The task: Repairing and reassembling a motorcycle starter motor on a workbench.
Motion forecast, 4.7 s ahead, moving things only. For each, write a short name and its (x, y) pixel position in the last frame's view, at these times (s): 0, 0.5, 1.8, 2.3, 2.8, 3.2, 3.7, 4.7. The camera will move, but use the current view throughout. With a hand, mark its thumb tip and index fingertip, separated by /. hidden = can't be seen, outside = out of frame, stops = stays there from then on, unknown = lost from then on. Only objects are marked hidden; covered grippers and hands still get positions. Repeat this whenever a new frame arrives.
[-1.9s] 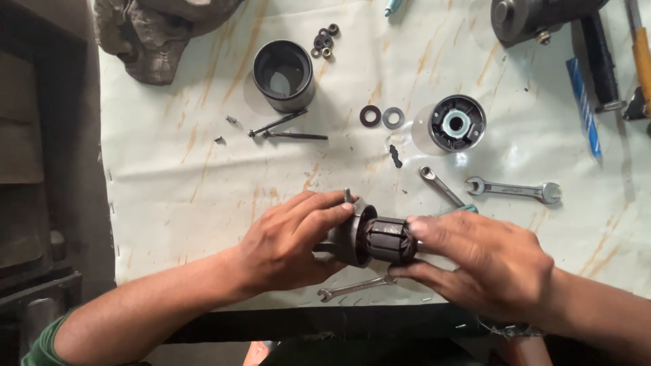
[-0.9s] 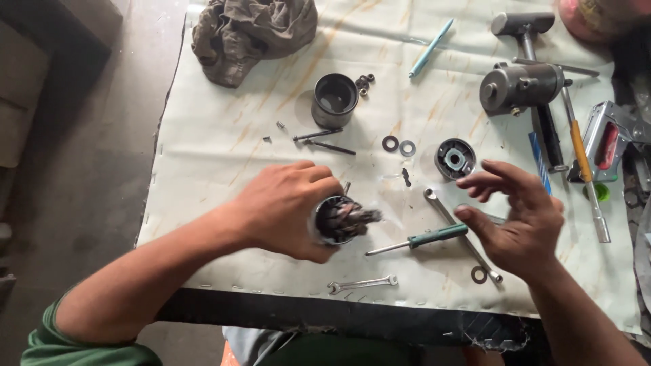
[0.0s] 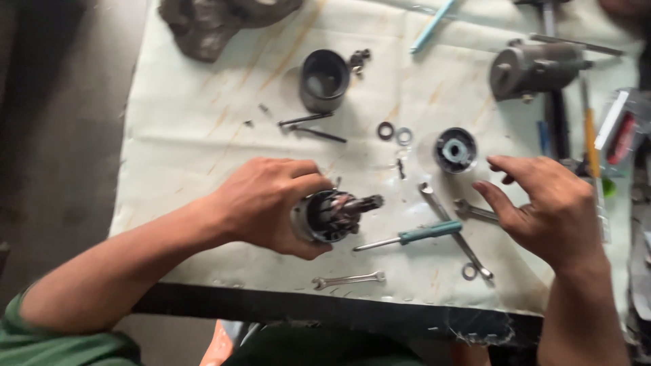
metal motor end housing with brushes and terminal stud: (317, 217) (345, 219) (343, 216) (351, 211) (352, 217) (349, 214) (351, 215) (339, 221)
motor armature with splined shaft: (340, 212) (348, 236) (348, 221) (358, 215) (365, 226) (358, 215) (445, 215) (398, 205)
left hand: (320, 246)/(324, 188) (342, 241)/(339, 198) (350, 247)/(338, 194) (356, 239)/(345, 186) (348, 237)/(348, 196) (358, 238)/(344, 194) (357, 241)/(338, 194) (333, 253)/(325, 206)
right hand: (477, 187)/(494, 162) (447, 191)/(459, 174) (420, 229)/(426, 210) (395, 246)/(410, 203) (365, 255)/(361, 221) (365, 253)/(372, 206) (444, 254)/(464, 197) (396, 202)/(415, 183)

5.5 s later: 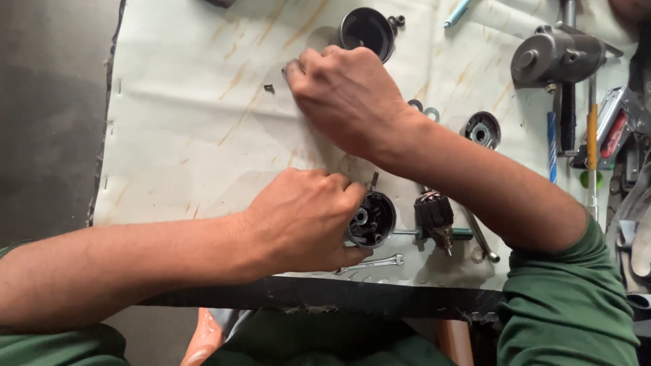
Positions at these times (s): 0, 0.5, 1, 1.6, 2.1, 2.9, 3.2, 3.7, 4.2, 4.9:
metal motor end housing with brushes and terminal stud: (370, 219) (368, 219) (364, 219) (364, 224) (368, 221) (370, 224) (372, 225) (359, 227) (358, 230) (365, 225)
small metal screw: (285, 71) (273, 90) hidden hidden hidden hidden hidden hidden hidden hidden
left hand: (363, 254)/(337, 208) (358, 258)/(334, 210) (357, 250)/(329, 208) (363, 259)/(344, 207) (368, 255)/(351, 204) (369, 257)/(354, 207) (367, 258)/(352, 205) (354, 263)/(306, 226) (350, 267)/(304, 231) (361, 258)/(320, 223)
right hand: (313, 80)/(314, 72) (316, 102)/(299, 86) (345, 130)/(346, 124) (383, 225)/(379, 213) (391, 234)/(376, 214) (398, 244)/(379, 220) (397, 234)/(384, 218) (407, 181)/(402, 165) (302, 93)/(282, 79) (381, 223)/(370, 211)

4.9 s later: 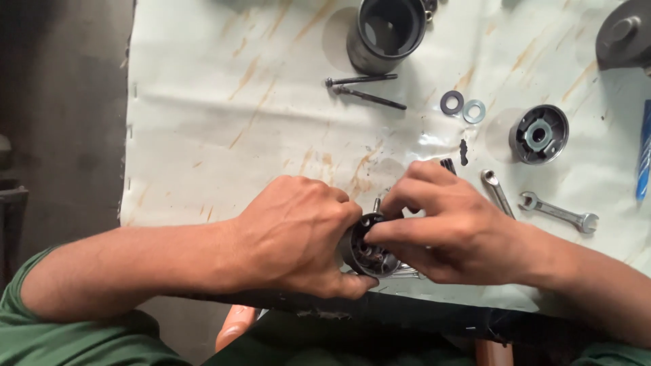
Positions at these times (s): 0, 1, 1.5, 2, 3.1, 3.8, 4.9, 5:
metal motor end housing with brushes and terminal stud: (371, 247) (371, 250) (364, 251) (371, 255) (378, 237) (385, 247) (379, 255) (380, 255)
green-handled screwdriver: hidden hidden hidden hidden (433, 270) (499, 217) (439, 244) (438, 242)
left hand: (361, 286)/(323, 239) (363, 285)/(329, 236) (361, 285)/(330, 236) (362, 286)/(331, 236) (364, 278)/(352, 214) (367, 287)/(351, 227) stops
right hand: (390, 248)/(374, 237) (386, 248)/(369, 226) (379, 245)/(368, 228) (385, 250)/(369, 231) (471, 286)/(447, 257) (502, 244)/(486, 212) (464, 264)/(480, 245) (462, 263)/(475, 245)

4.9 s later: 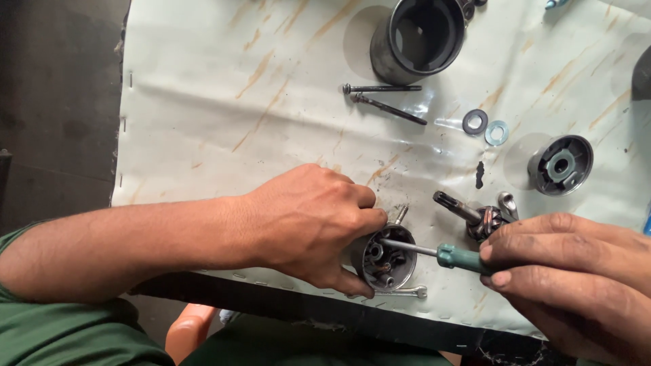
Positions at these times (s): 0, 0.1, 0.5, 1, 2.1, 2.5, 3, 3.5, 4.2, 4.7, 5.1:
metal motor end housing with brushes and terminal stud: (386, 258) (386, 258) (385, 257) (386, 257) (402, 257) (402, 258) (400, 259) (397, 261) (388, 267) stops
green-handled screwdriver: (458, 257) (457, 256) (452, 266) (456, 260) (467, 255) (464, 257) (462, 257) (464, 259) (435, 270) (436, 265) (448, 263)
left hand: (362, 297)/(355, 230) (362, 296)/(357, 229) (361, 296)/(354, 227) (362, 297)/(353, 228) (375, 289)/(362, 245) (375, 280)/(366, 241) (382, 286)/(389, 241) (382, 287)/(394, 237) (368, 304)/(394, 214) (368, 298)/(395, 214) (371, 298)/(401, 214)
right hand: (479, 280)/(505, 264) (477, 279)/(499, 264) (481, 298)/(487, 280) (486, 291)/(495, 272) (491, 284)/(501, 264) (498, 290)/(503, 273) (490, 289)/(495, 269) (471, 301)/(473, 272) (468, 306)/(450, 256) (460, 310)/(438, 258) (472, 303)/(454, 250)

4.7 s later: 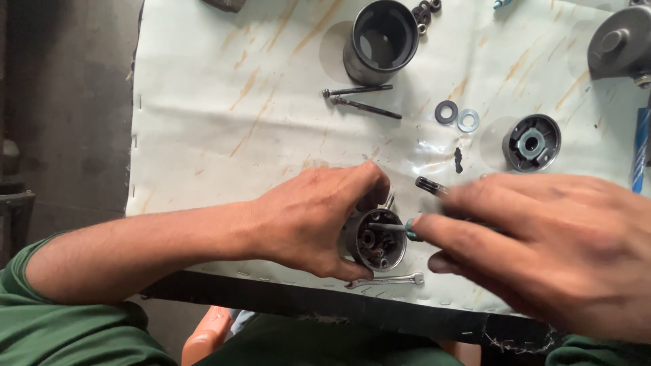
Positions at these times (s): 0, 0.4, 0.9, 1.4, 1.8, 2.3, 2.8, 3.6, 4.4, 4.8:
green-handled screwdriver: (415, 229) (426, 225) (427, 230) (428, 228) (417, 224) (418, 217) (419, 214) (424, 207) (428, 218) (427, 214)
left hand: (363, 276)/(379, 193) (365, 276)/(383, 192) (362, 280)/(386, 205) (362, 283)/(385, 208) (359, 272)/(376, 201) (354, 271)/(372, 199) stops
right hand: (442, 269)/(416, 221) (452, 260)/(428, 212) (484, 285)/(441, 228) (465, 263)/(425, 210) (470, 258)/(437, 211) (464, 258)/(425, 215) (464, 247)/(429, 209) (460, 234)/(433, 188) (448, 253)/(432, 191) (440, 245)/(420, 167)

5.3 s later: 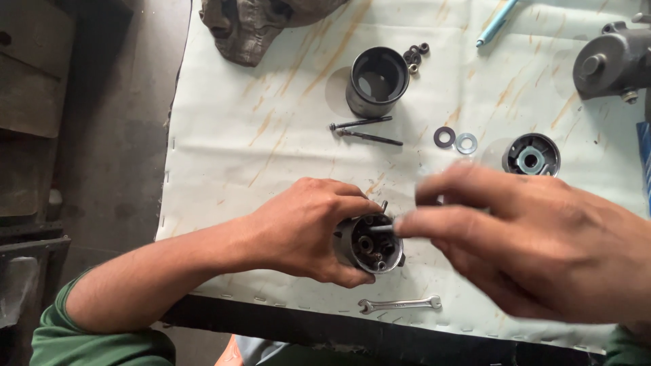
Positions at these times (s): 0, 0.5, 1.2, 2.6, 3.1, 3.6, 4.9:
metal motor end housing with brushes and terminal stud: (372, 243) (372, 243) (373, 244) (369, 249) (366, 248) (366, 244) (346, 176)
green-handled screwdriver: (397, 228) (412, 226) (411, 227) (417, 232) (411, 235) (414, 233) (417, 266)
left hand: (359, 281)/(377, 212) (359, 281)/(377, 212) (357, 280)/(375, 211) (352, 286)/(374, 215) (349, 283)/(371, 219) (349, 283)/(356, 233) (345, 213)/(347, 136)
right hand: (441, 257)/(410, 212) (432, 249)/(421, 211) (437, 252)/(412, 209) (449, 261)/(447, 219) (458, 255)/(434, 215) (443, 262)/(412, 218) (421, 277)/(423, 258)

